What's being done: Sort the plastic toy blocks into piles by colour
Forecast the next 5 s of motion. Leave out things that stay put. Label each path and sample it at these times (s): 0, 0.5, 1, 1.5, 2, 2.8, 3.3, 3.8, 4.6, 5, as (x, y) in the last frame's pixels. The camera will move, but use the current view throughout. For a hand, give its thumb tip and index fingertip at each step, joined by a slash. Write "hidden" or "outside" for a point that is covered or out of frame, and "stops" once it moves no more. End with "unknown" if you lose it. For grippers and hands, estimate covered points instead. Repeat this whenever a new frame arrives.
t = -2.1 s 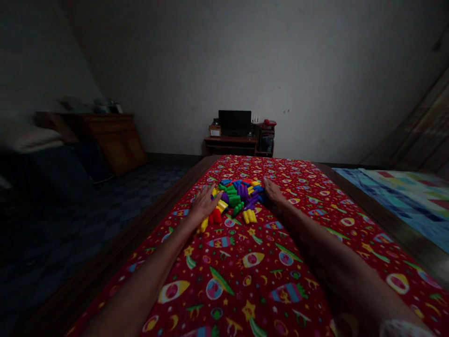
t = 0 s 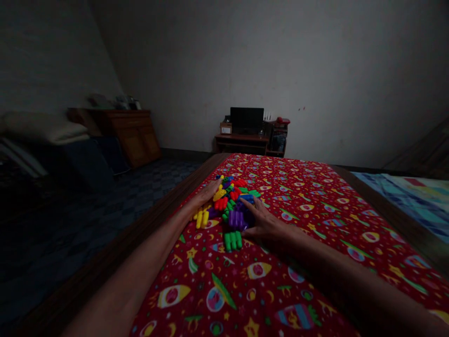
right hand: (243, 237)/(240, 201) (233, 201)/(228, 180) (232, 227)/(233, 203) (246, 179)/(244, 175) (245, 175)/(242, 185) (248, 173)/(239, 185) (251, 174)/(245, 182) (251, 174)/(247, 182) (233, 188)/(234, 190) (234, 196)/(238, 195)

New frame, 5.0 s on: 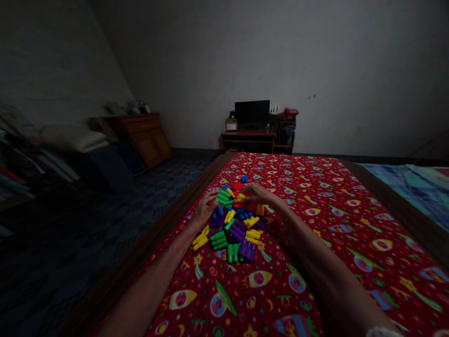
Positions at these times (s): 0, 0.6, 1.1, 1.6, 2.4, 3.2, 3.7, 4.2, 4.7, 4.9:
green toy block: (234, 253) (234, 253) (234, 253) (234, 253) (232, 256) (245, 267) (245, 267) (245, 267) (247, 260) (244, 256)
purple toy block: (248, 251) (248, 251) (248, 251) (248, 251) (265, 279) (271, 287) stops
yellow toy block: (254, 236) (254, 236) (254, 236) (254, 236) (287, 260) (289, 269) (289, 269) (289, 269) hidden hidden
yellow toy block: hidden hidden hidden hidden (267, 252) (278, 262) (278, 262) (278, 262) (280, 261) (283, 256)
red toy block: hidden hidden hidden hidden (317, 243) (342, 262) (342, 262) (342, 262) (342, 262) (350, 281)
left hand: (221, 199)/(224, 202) (222, 255)/(219, 216) (209, 198)/(209, 188) (225, 187)/(233, 184) (298, 205)/(301, 202) (256, 226)/(255, 209) (297, 181)/(301, 178) (330, 197)/(325, 202) (319, 328)/(347, 329) (301, 274)/(318, 280)
right hand: (237, 202)/(241, 201) (231, 181)/(234, 190) (265, 191)/(259, 195) (308, 209)/(300, 213) (330, 201)/(316, 198) (342, 199)/(327, 202) (345, 199)/(329, 200) stops

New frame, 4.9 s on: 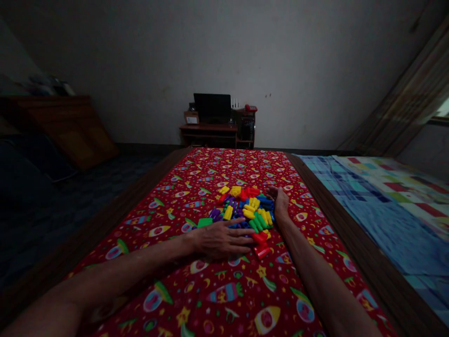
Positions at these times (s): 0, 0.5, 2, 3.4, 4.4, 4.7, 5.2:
yellow toy block: (222, 243) (226, 233) stops
red toy block: (262, 250) hidden (246, 249) stops
green toy block: (205, 223) (202, 211) stops
yellow toy block: hidden hidden (252, 198) (251, 198) (276, 192) (284, 190) (284, 190)
left hand: (237, 255)/(251, 256) (269, 267)/(278, 260) (202, 205)/(208, 207) (202, 205)/(207, 207) (202, 206)/(207, 208) (202, 205)/(207, 208) (202, 202)/(206, 192)
right hand: (280, 186)/(271, 189) (280, 186)/(270, 189) (288, 186)/(289, 179) (251, 201)/(248, 196) (270, 196)/(270, 199) (259, 202)/(259, 200) (241, 197)/(243, 201)

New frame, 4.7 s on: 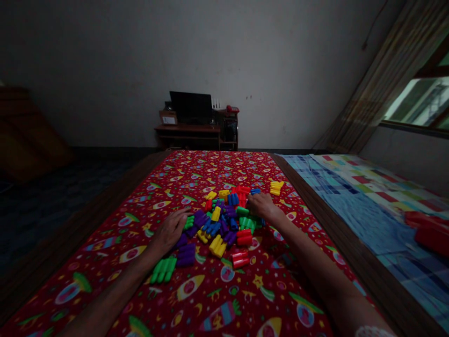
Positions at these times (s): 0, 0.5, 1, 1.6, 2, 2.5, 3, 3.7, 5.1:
yellow toy block: (224, 193) (224, 193) (224, 193) (224, 193) (224, 193) (224, 193) (224, 193) (224, 193) (259, 172)
left hand: (186, 216)/(193, 218) (187, 212)/(190, 201) (207, 225)/(206, 216) (187, 212)/(191, 215) stops
right hand: (250, 206)/(248, 204) (231, 203)/(233, 207) (209, 230)/(209, 216) (275, 188)/(273, 183) (229, 198)/(220, 193) (247, 176)/(243, 169) (282, 175)/(280, 171) (276, 192)/(277, 189) (259, 176)/(259, 169)

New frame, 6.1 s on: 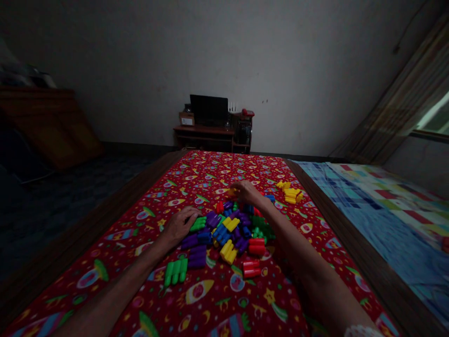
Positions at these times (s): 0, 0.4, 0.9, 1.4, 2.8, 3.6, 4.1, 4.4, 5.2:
yellow toy block: (232, 224) (232, 224) (229, 226) (224, 204) hidden hidden hidden hidden hidden
left hand: (199, 214)/(202, 218) (200, 214)/(202, 219) (200, 214)/(203, 219) (199, 211)/(204, 212) (209, 235)/(204, 237) (193, 210)/(196, 209) (187, 211)/(191, 212) stops
right hand: (237, 193)/(231, 190) (295, 184)/(292, 181) (231, 231)/(221, 226) (224, 201)/(231, 200) (275, 175)/(270, 175) (283, 185)/(279, 183) (272, 193)/(266, 192) (280, 195)/(274, 192) (286, 194)/(296, 185)

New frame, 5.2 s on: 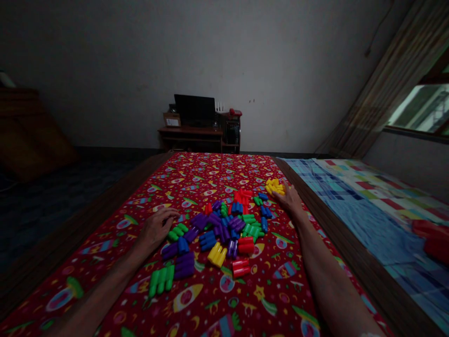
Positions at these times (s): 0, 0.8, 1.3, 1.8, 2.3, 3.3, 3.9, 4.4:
yellow toy block: (217, 255) (217, 255) (217, 255) (217, 255) (209, 250) (285, 188) hidden hidden
red toy block: (246, 245) (246, 245) (246, 245) (246, 245) (246, 245) (246, 245) (236, 239) (232, 240)
purple toy block: (232, 249) (232, 249) (232, 249) (232, 249) (232, 249) (232, 249) (223, 245) (223, 254)
right hand: (273, 191)/(282, 181) (264, 185)/(266, 183) (284, 188)/(289, 177) (279, 182)/(279, 177) (212, 269)/(204, 260) (287, 183)/(283, 174) (247, 240)/(233, 238) (243, 243)/(239, 239)

